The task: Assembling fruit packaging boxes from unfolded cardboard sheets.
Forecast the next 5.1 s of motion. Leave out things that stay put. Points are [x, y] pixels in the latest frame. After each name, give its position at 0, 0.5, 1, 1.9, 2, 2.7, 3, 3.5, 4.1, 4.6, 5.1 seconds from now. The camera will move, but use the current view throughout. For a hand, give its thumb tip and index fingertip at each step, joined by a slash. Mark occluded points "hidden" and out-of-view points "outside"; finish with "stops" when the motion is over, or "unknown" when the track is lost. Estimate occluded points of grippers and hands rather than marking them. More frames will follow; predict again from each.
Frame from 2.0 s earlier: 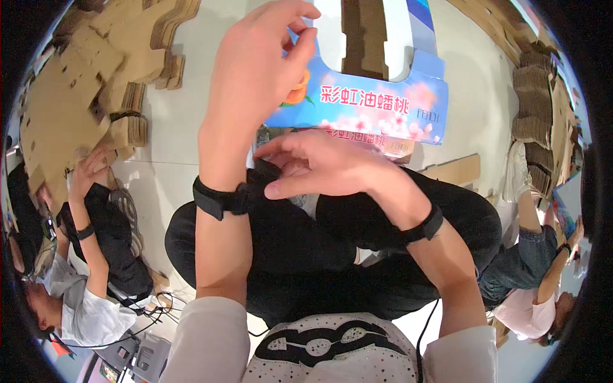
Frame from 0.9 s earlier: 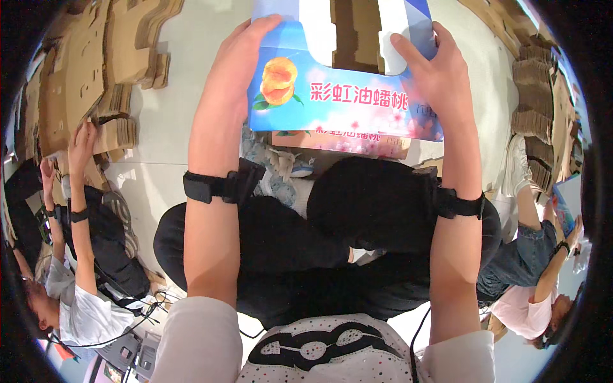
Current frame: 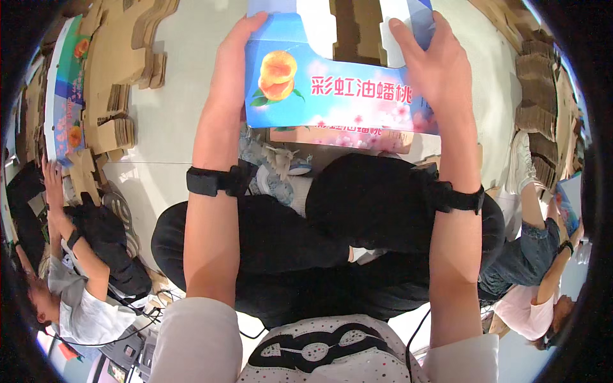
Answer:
peach box with blue and yellow ends: [352, 29] [366, 39] [365, 22] [364, 7] [366, 6] outside outside outside outside outside [417, 11]
left hand: [261, 12]/[280, 23] [265, 25]/[272, 34] [263, 10]/[272, 19] [279, 2]/[279, 0] [279, 3]/[278, 1] [258, 5]/[239, 4] [250, 9]/[222, 14] [231, 8]/[213, 22] [274, 14]/[276, 39] [236, 5]/[222, 15] [331, 37]/[323, 44]
right hand: [394, 24]/[433, 20] [413, 47]/[435, 25] [402, 24]/[438, 9] [316, 64]/[366, 11] [314, 62]/[370, 10] [378, 84]/[415, 12] [370, 90]/[386, 12] [388, 71]/[408, 12] [322, 91]/[358, 14] [381, 95]/[392, 12] [422, 66]/[474, 43]

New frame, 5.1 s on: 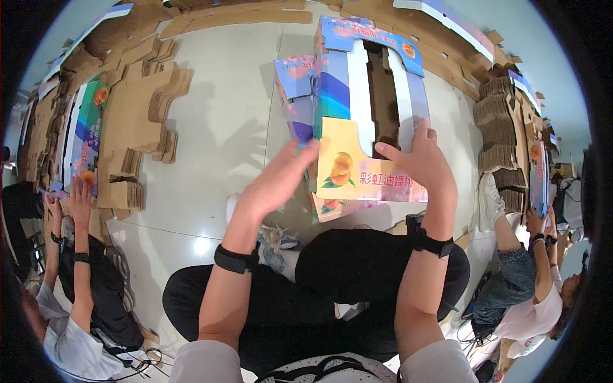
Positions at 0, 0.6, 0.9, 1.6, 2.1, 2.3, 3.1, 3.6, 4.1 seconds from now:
peach box with blue and yellow ends: [376, 103] [368, 97] [364, 95] [326, 103] [325, 106] stops
left hand: [312, 140]/[306, 141] [322, 148]/[307, 137] [312, 135]/[294, 132] [269, 120]/[256, 116] [260, 117]/[259, 120] [233, 104]/[239, 103] [223, 116]/[234, 98] [209, 115]/[208, 102] [298, 106]/[305, 101]
right hand: [381, 150]/[424, 117] [386, 140]/[416, 105] [400, 136]/[428, 92] [346, 161]/[383, 113] [366, 153]/[385, 112] [375, 122]/[395, 99] [290, 234]/[294, 225] [265, 243]/[255, 240] [263, 238]/[252, 245]

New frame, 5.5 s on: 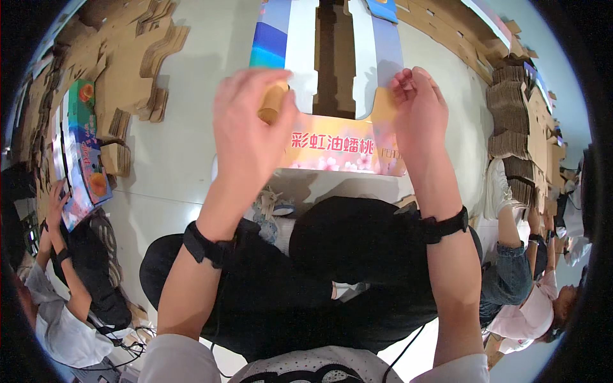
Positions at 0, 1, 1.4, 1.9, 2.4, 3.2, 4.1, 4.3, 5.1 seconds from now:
peach box with blue and yellow ends: [333, 69] [327, 63] [325, 65] [329, 64] [358, 63] [362, 69] [313, 53] [288, 65] [350, 83]
peach box with blue and pink ends: hidden hidden hidden hidden hidden hidden [413, 86] [413, 86] [463, 84]
left hand: [291, 104]/[285, 86] [261, 96]/[248, 80] [263, 85]/[260, 85] [271, 88]/[267, 90] [297, 90]/[286, 81] [302, 90]/[283, 82] [245, 70]/[225, 69] [220, 83]/[206, 79] [308, 104]/[292, 91]
right hand: [418, 72]/[411, 72] [372, 87]/[400, 72] [356, 101]/[399, 76] [359, 103]/[399, 79] [375, 102]/[422, 79] [382, 118]/[417, 78] [339, 102]/[379, 63] [311, 114]/[347, 77] [368, 124]/[380, 92]

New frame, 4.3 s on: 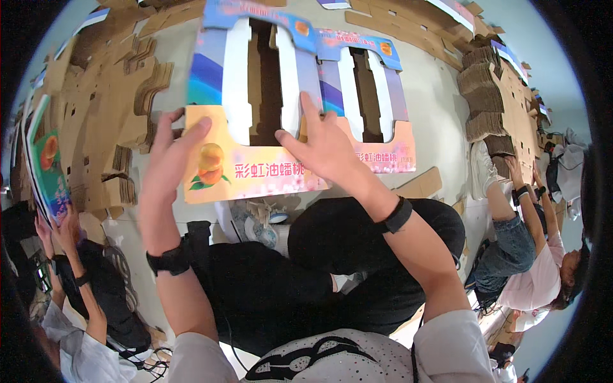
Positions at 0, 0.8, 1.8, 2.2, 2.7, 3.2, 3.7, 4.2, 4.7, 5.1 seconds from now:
peach box with blue and yellow ends: [261, 96] [319, 99] [305, 91] [306, 90] [303, 88] [304, 91] [296, 94] stops
peach box with blue and pink ends: [366, 101] [410, 84] [490, 178] stops
left hand: [206, 121]/[194, 116] [284, 125]/[270, 114] [268, 120]/[259, 112] [275, 121]/[251, 103] [249, 116]/[241, 104] [269, 123]/[260, 123] [260, 114]/[240, 110] [270, 128]/[254, 119] [261, 126]/[254, 115] [268, 128]/[253, 114]
right hand: [286, 135]/[313, 97] [341, 133]/[349, 102] [318, 131]/[340, 104] [321, 167]/[305, 111] [321, 155]/[310, 107] [320, 117]/[349, 81] [328, 105]/[347, 88] [320, 118]/[344, 103] [321, 118]/[348, 97] [321, 118]/[347, 96]

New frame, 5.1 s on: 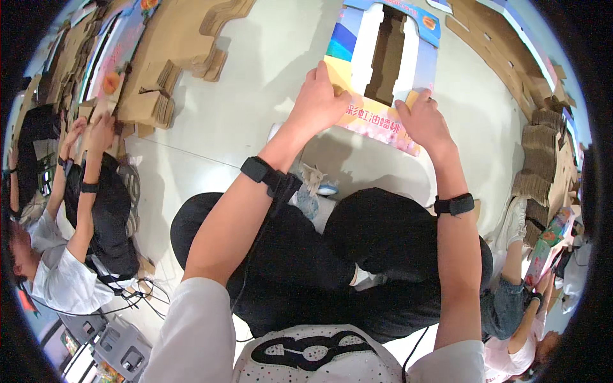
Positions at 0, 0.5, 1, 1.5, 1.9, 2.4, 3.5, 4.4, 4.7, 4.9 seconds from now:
peach box with blue and yellow ends: [385, 65] [385, 68] [381, 66] [382, 68] [382, 66] [384, 65] [385, 66] [385, 75] stops
left hand: [343, 92]/[329, 71] [343, 87]/[322, 76] [339, 90]/[324, 80] [345, 76]/[321, 69] [346, 85]/[330, 67] [341, 89]/[329, 71] [342, 63]/[313, 55] [327, 41]/[322, 48] [327, 41]/[320, 44] [336, 46]/[324, 37]
right hand: [399, 103]/[432, 93] [399, 102]/[431, 93] [396, 101]/[428, 89] [421, 64]/[425, 64] [446, 64]/[423, 66] [395, 96]/[420, 79] [367, 133]/[373, 95] [353, 110]/[377, 119] [347, 110]/[375, 121] [344, 115]/[375, 124]

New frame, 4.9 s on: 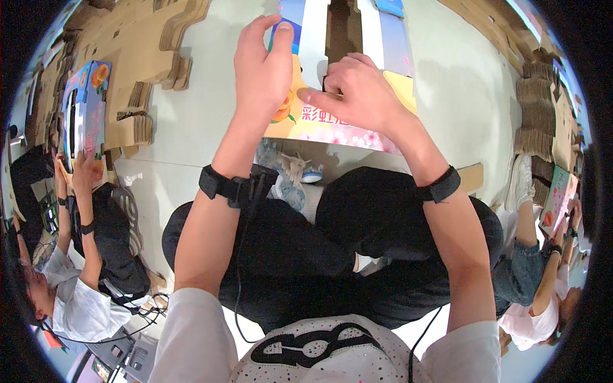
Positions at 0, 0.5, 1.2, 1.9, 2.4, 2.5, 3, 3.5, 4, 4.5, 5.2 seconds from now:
peach box with blue and yellow ends: [343, 50] [329, 60] [376, 61] [361, 53] [361, 89] [362, 90] [367, 96] [368, 104] [360, 83] [360, 71] [364, 32]
left hand: [281, 28]/[272, 23] [290, 35]/[274, 26] [329, 69]/[339, 84] [253, 40]/[238, 56] [290, 38]/[257, 29] [288, 47]/[254, 40] [305, 59]/[272, 50] [296, 49]/[261, 44] [289, 45]/[258, 42] [272, 38]/[272, 51] [294, 50]/[283, 59]
right hand: [308, 97]/[345, 100] [299, 116]/[340, 112] [335, 91]/[367, 54] [366, 101]/[363, 47] [418, 138]/[394, 86] [406, 138]/[386, 98] [333, 127]/[348, 104] [321, 127]/[349, 115] [315, 101]/[342, 93] [335, 102]/[350, 85] [368, 92]/[363, 51]

